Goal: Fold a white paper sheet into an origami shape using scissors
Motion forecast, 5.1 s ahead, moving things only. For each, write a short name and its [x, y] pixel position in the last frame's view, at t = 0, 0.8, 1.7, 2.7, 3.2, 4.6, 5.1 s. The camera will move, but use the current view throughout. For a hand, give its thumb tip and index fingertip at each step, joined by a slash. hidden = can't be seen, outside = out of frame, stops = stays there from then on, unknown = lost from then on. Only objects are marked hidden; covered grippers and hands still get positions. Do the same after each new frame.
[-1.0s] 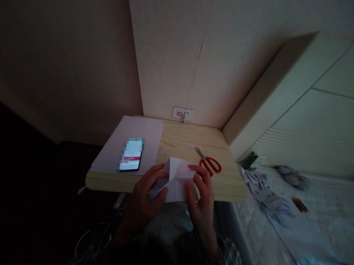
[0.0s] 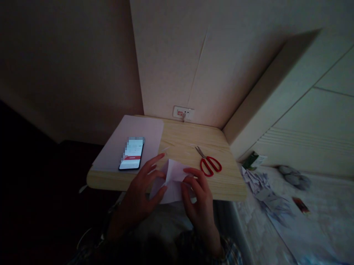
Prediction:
creased white origami paper: [172, 182] [170, 182] [170, 187] [168, 186] [168, 178] [162, 171] [163, 177]
left hand: [164, 184]/[167, 180] [160, 179]/[162, 184] [163, 181]/[162, 185] [164, 179]/[166, 182] [165, 175]/[164, 177] [165, 190]/[161, 158] [163, 171]/[164, 165]
right hand: [185, 185]/[181, 185] [184, 183]/[178, 182] [178, 184]/[178, 168] [173, 178]/[171, 175] [175, 181]/[171, 177] [184, 177]/[174, 176] [178, 176]/[177, 180]

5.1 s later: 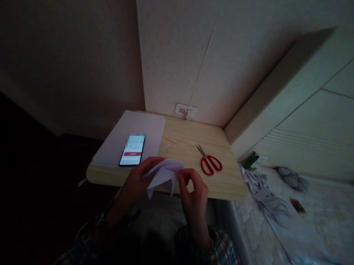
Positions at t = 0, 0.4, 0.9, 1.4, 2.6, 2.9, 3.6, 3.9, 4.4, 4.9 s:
creased white origami paper: [164, 174] [168, 168] [172, 167] [171, 163] [169, 168] [170, 170] [172, 168] [171, 171] [170, 169] [167, 173]
left hand: [165, 169]/[166, 162] [156, 167]/[161, 152] [168, 171]/[166, 159] [170, 172]/[167, 167] [165, 171]/[164, 165] [165, 169]/[163, 165] [166, 167]/[169, 167] [169, 171]/[168, 168] stops
right hand: [179, 174]/[178, 178] [184, 171]/[182, 178] [180, 173]/[181, 183] [178, 173]/[184, 173] [183, 172]/[177, 172] [182, 173]/[177, 172] [184, 171]/[181, 172] [183, 173]/[179, 176] [182, 175]/[176, 172] [178, 184]/[171, 172]

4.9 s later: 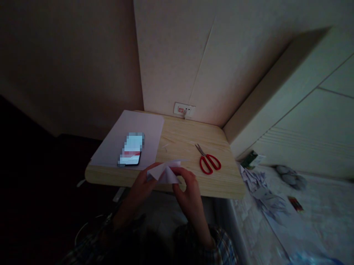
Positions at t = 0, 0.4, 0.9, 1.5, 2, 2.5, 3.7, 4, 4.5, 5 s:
creased white origami paper: [166, 172] [166, 174] [173, 165] [172, 161] [164, 161] [174, 171] [174, 181] [169, 178] [165, 175] [162, 177]
left hand: [166, 169]/[168, 165] [168, 173]/[166, 172] [163, 169]/[151, 155] [172, 187]/[174, 170] [164, 168]/[161, 164] [171, 178]/[169, 170] [169, 181]/[168, 175] [165, 171]/[164, 164] [164, 169]/[159, 160] [164, 169]/[157, 161]
right hand: [177, 183]/[170, 172] [174, 174]/[181, 166] [179, 171]/[180, 172] [176, 175]/[180, 161] [169, 180]/[170, 164] [183, 171]/[184, 168] [186, 176]/[180, 176] [186, 176]/[179, 171] [178, 177]/[170, 169] [172, 185]/[165, 175]

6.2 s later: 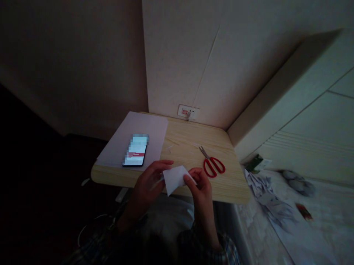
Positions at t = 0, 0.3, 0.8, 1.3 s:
left hand: [168, 178]/[170, 169] [171, 178]/[171, 175] [170, 178]/[171, 179] [173, 175]/[171, 171]
right hand: [185, 175]/[189, 177] [185, 175]/[188, 177] [184, 176]/[186, 178] [176, 179]/[180, 175]

